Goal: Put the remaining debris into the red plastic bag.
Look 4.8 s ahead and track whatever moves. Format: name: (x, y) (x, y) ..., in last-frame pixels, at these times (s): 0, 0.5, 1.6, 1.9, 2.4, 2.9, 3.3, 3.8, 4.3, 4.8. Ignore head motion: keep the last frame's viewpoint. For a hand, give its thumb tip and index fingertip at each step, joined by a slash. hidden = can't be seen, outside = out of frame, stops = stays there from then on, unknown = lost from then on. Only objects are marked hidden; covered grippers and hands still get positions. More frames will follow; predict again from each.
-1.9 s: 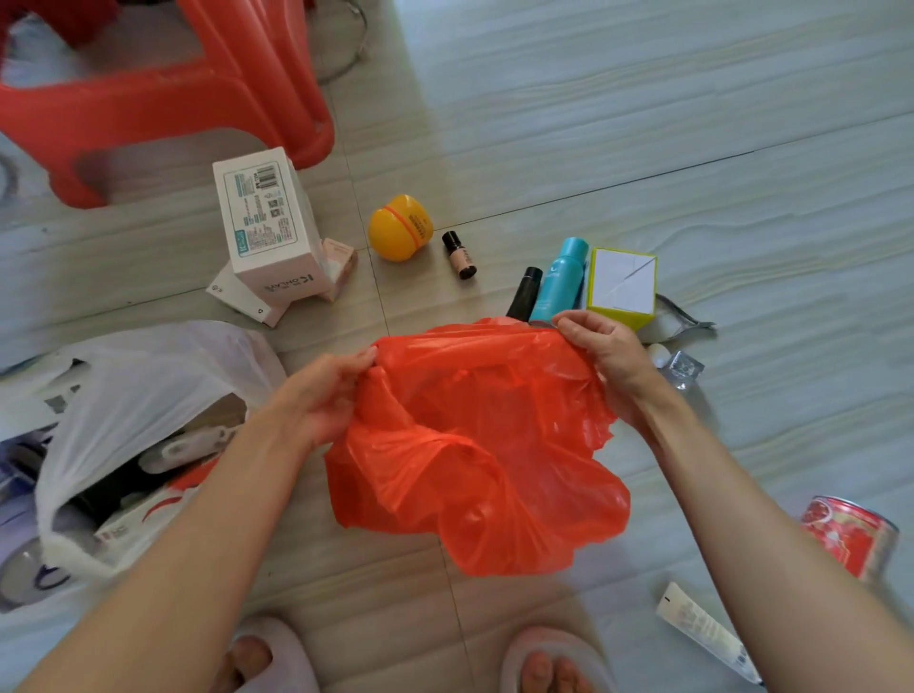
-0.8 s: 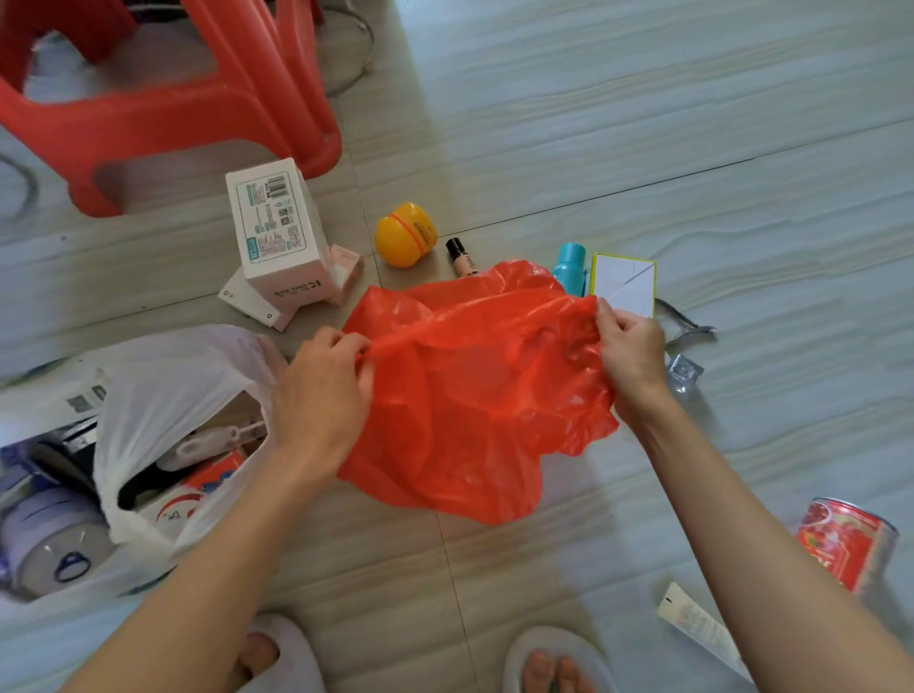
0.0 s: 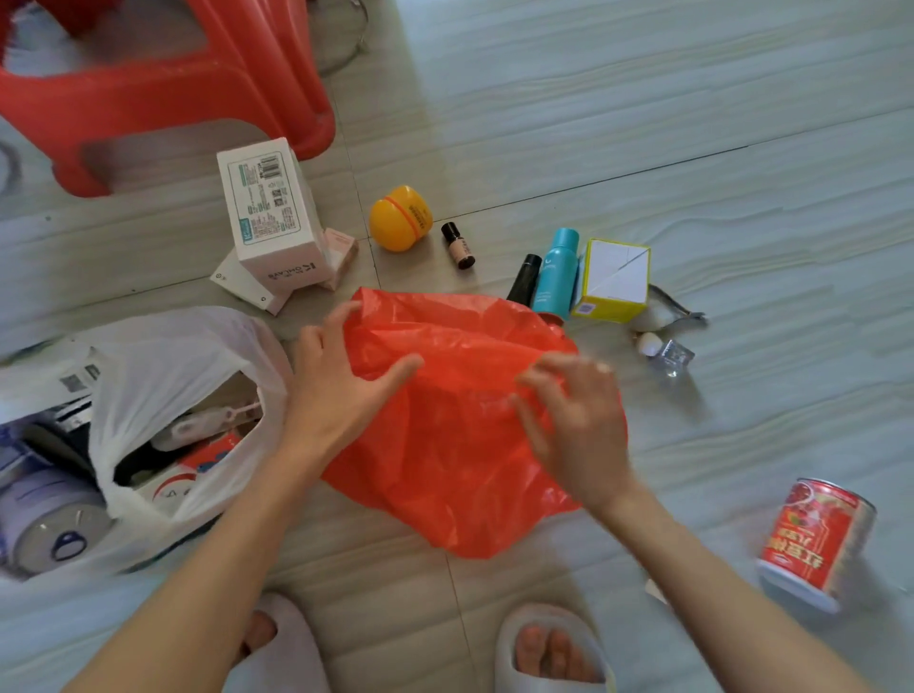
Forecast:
red plastic bag: (464, 421) (489, 415) (501, 421) stops
red food can: (815, 543) (815, 543) (815, 543) (822, 539) (798, 544) (565, 526) (507, 437) (503, 443) (497, 451) (497, 451)
white tube with black cap: (656, 590) (656, 590) (656, 590) (719, 628) (700, 619) (479, 476) (481, 426) hidden hidden hidden
yellow and white box: (613, 280) (613, 280) (613, 280) (613, 280) (613, 280) (613, 280) (613, 280) (613, 280) (613, 280) (633, 299)
metal nail nippers: (676, 310) (676, 310) (676, 310) (676, 310) (676, 310) (676, 310) (676, 310) (676, 310) (676, 310) (669, 334)
left hand: (418, 353)/(364, 301) (445, 354)/(443, 336) (611, 584)/(637, 545) (675, 607)/(703, 589) (677, 623)/(670, 589) (477, 483)/(485, 511) (472, 468)/(480, 446) (607, 416)/(614, 377) (608, 302)/(637, 236) (633, 325)/(637, 256)
right hand: (517, 386)/(523, 371) (471, 466)/(467, 427) (728, 612)/(723, 563) (811, 566)/(876, 554) (786, 548)/(806, 551) (563, 530)/(565, 526) (505, 463)/(538, 430) (695, 403)/(688, 383) (644, 355)/(673, 279) (671, 362)/(680, 348)

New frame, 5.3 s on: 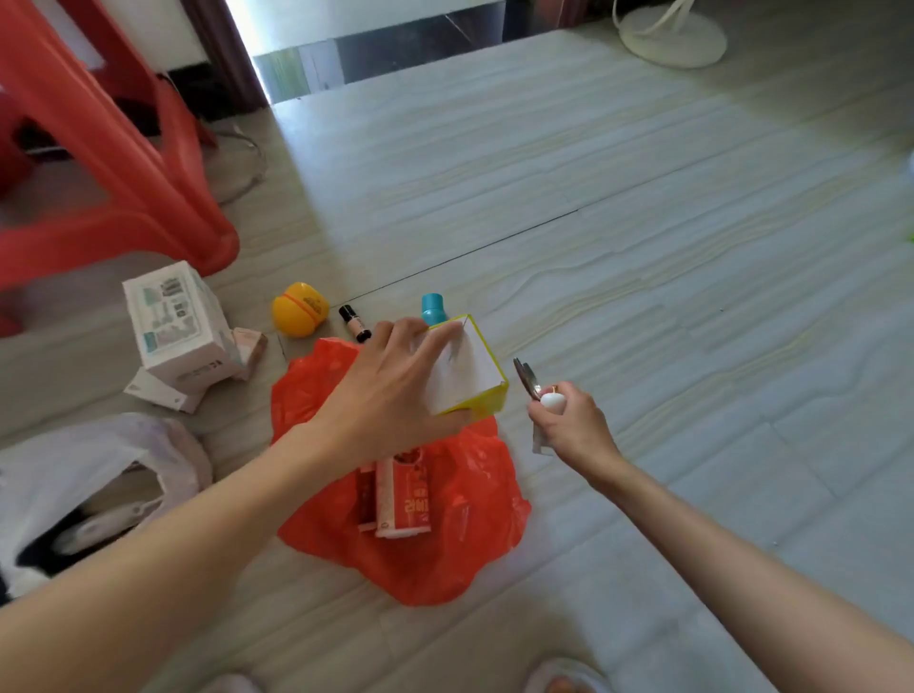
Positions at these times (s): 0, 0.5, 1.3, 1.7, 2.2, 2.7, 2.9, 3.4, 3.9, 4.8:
yellow and white box: (461, 370) (353, 453) (348, 472) stops
small clear bottle with round white cap: (548, 414) (451, 492) (442, 473) (442, 473) (442, 473) (442, 473) (442, 473) (442, 473) hidden hidden
metal nail nippers: (528, 381) (438, 458) (473, 487) (473, 487) (473, 487) (473, 487) (473, 487) (473, 487) hidden hidden
teal spray bottle: (433, 309) (433, 309) (433, 309) (433, 309) (443, 327) (469, 319) (463, 318) (434, 527) (440, 453) (423, 454)
black cosmetic tube: (414, 336) (414, 336) (414, 336) (414, 336) (411, 343) (404, 302) (383, 305) (356, 496) hidden hidden
left hand: (482, 414)/(458, 322) (370, 481)/(334, 412) (357, 433)/(358, 391) (348, 342)/(361, 319) (415, 343)/(394, 344) (406, 310)/(391, 308) (387, 307)/(378, 299) (353, 494)/(355, 481) (350, 428)/(362, 420) (301, 317)/(285, 279)
right hand: (528, 402)/(534, 396) (422, 471)/(436, 480) (410, 406)/(413, 390) (428, 334)/(443, 322) (446, 338)/(462, 332) (465, 327)/(471, 344) (457, 327)/(454, 343) (428, 542)/(435, 558) (425, 457)/(427, 461) (347, 313)/(367, 300)

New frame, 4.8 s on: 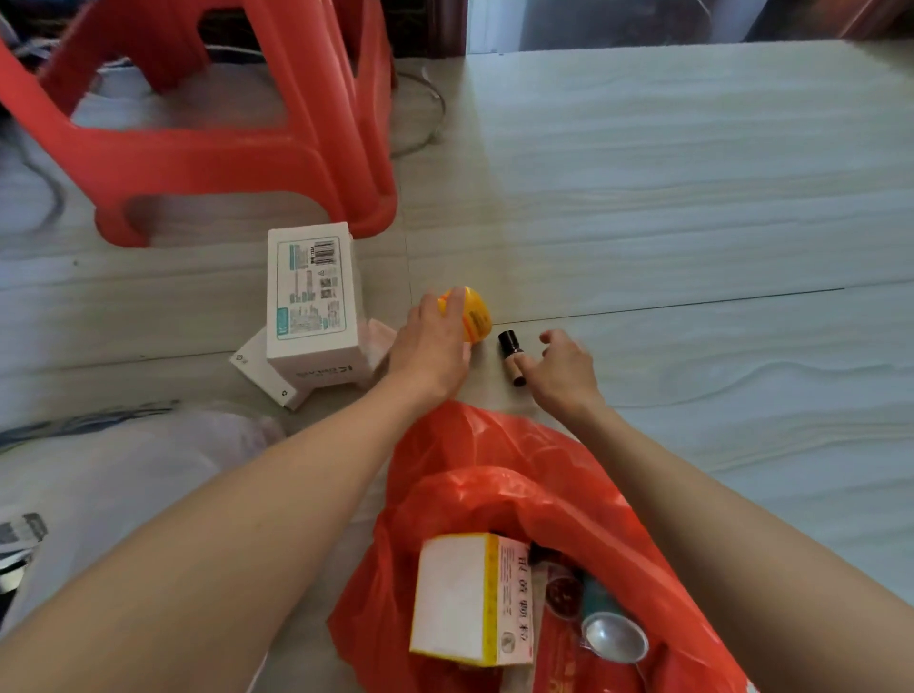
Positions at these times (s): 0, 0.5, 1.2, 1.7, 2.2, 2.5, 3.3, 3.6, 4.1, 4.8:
round yellow jar: (464, 314) (473, 339) outside outside outside stops
small beige bottle with black cap: (513, 357) (528, 355) outside outside outside stops
large white box with teal label: (316, 304) (316, 304) (316, 304) (316, 304) (316, 304) (316, 304) (356, 299) (418, 291) (517, 357) outside
flat white box: (266, 372) (266, 372) (266, 372) (266, 372) (266, 372) (274, 372) (296, 374) (321, 335) (373, 313) outside
left hand: (463, 338)/(456, 282) (490, 357)/(471, 301) outside outside outside/(555, 641) (285, 381)/(281, 323) (301, 332)/(307, 313) (329, 402)/(290, 319) (389, 351)/(331, 295) (555, 685)/(457, 623)
right hand: (519, 348)/(542, 336) (528, 359)/(537, 358) outside outside outside/(648, 622) (427, 417)/(454, 361) (376, 301)/(379, 311) (438, 302)/(437, 314) (567, 379)/(551, 384) outside

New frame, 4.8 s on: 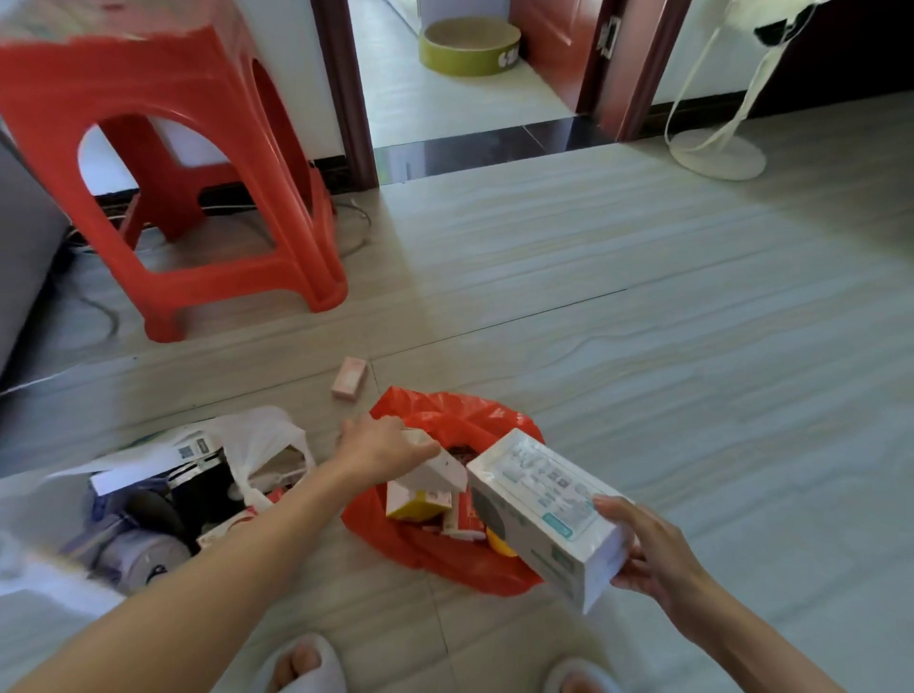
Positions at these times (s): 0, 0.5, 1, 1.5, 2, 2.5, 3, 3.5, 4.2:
red plastic bag: (443, 493) (443, 493) (445, 486) (454, 485) (460, 482) (455, 491) (461, 486) stops
large white box with teal label: (550, 514) (521, 527) (531, 509) (469, 461) (466, 414) (479, 435) stops
flat white box: (433, 464) (463, 443) (427, 416) stops
small pink box: (348, 377) (348, 377) (348, 377) (348, 377) (348, 377) (348, 377) (348, 377) (350, 374) (447, 466)
left hand: (435, 441)/(402, 452) (471, 453)/(434, 437) (441, 422)/(447, 403) (425, 367)/(433, 364) (440, 360)/(446, 358) (427, 400)/(430, 398) (360, 391)/(355, 368) (360, 387)/(350, 370) (429, 454)/(444, 451)
right hand: (586, 511)/(582, 515) (556, 516)/(550, 524) (576, 506)/(560, 503) (499, 446)/(507, 460) (482, 426)/(475, 430) (511, 424)/(511, 420) (427, 389)/(432, 364) (433, 410)/(446, 410) (521, 454)/(527, 414)

